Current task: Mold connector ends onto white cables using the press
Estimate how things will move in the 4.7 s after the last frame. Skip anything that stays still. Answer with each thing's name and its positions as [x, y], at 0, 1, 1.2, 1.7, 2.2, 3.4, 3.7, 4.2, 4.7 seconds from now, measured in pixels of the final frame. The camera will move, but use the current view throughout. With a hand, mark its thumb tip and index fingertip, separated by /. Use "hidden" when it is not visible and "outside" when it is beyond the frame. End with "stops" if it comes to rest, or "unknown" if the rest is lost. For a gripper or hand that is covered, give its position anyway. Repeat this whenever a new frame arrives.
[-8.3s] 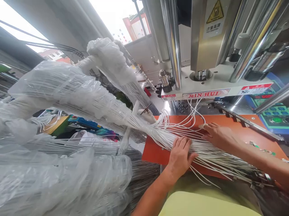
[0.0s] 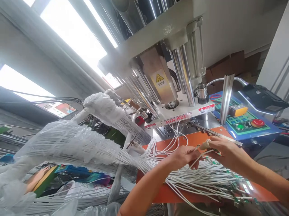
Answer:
metal connector fixture bar: [217, 134] [217, 134] [207, 130] [205, 134] stops
white cables with green connectors: [194, 163] [188, 163] [187, 157] [197, 155] [198, 154] [199, 153] [197, 148] [194, 151] [194, 155]
left hand: [202, 152]/[203, 162] [199, 143]/[199, 146] [196, 136]/[197, 139] [206, 145]/[206, 148] [206, 145]/[205, 148] [206, 144]/[205, 148] [200, 140]/[200, 139] [195, 136]/[195, 132] [201, 141]/[203, 141]
right hand: [205, 154]/[204, 155] [202, 145]/[193, 131] [222, 136]/[212, 130] [213, 142]/[212, 140] [211, 142]/[214, 143] [212, 143]/[211, 143] [206, 145]/[207, 141] [207, 145]/[209, 142] [208, 145]/[204, 136]

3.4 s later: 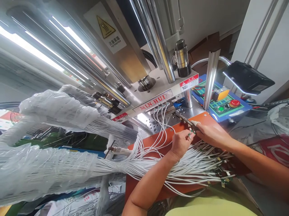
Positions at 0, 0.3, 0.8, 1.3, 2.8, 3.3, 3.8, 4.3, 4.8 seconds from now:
white cables with green connectors: [187, 144] [185, 140] [182, 144] [183, 148] [179, 143] [179, 141] stops
left hand: [194, 134]/[193, 138] [187, 131]/[187, 130] [182, 128]/[182, 123] [189, 132]/[190, 131] [176, 123]/[173, 122] [175, 127]/[175, 124] [179, 130]/[180, 128] [183, 128]/[185, 128] [183, 126]/[184, 127]
right hand: [199, 132]/[198, 132] [193, 135]/[194, 131] [194, 135]/[196, 132] [195, 135]/[191, 126] [194, 135]/[192, 129] [193, 135]/[191, 128] [193, 135]/[196, 133] stops

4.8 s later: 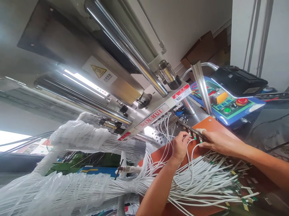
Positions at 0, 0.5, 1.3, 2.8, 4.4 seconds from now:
metal connector fixture bar: [194, 131] [195, 131] [193, 131] [192, 131] [204, 133]
left hand: [188, 135]/[189, 136] [188, 135]/[189, 135] [180, 133]/[177, 129] [188, 134]/[188, 134] [167, 127]/[168, 128]
right hand: [200, 144]/[201, 140] [200, 144]/[202, 140] [200, 145]/[199, 139] [202, 146]/[200, 137] outside

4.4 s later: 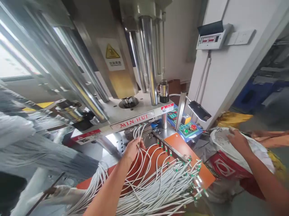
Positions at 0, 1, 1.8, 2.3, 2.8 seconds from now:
metal connector fixture bar: [142, 130] hidden hidden [174, 139] [170, 144]
metal connector fixture bar: [171, 148] [171, 148] [171, 148] [176, 151] [175, 156]
small bunch of white cables: [137, 141] [141, 140] [95, 170] [97, 186] [97, 186]
white cables with green connectors: [153, 157] [153, 157] [153, 157] [159, 162] [155, 167]
left hand: [142, 137]/[143, 139] [139, 133]/[142, 139] [65, 154]/[55, 160] [157, 149]/[158, 144] [158, 153]/[156, 145]

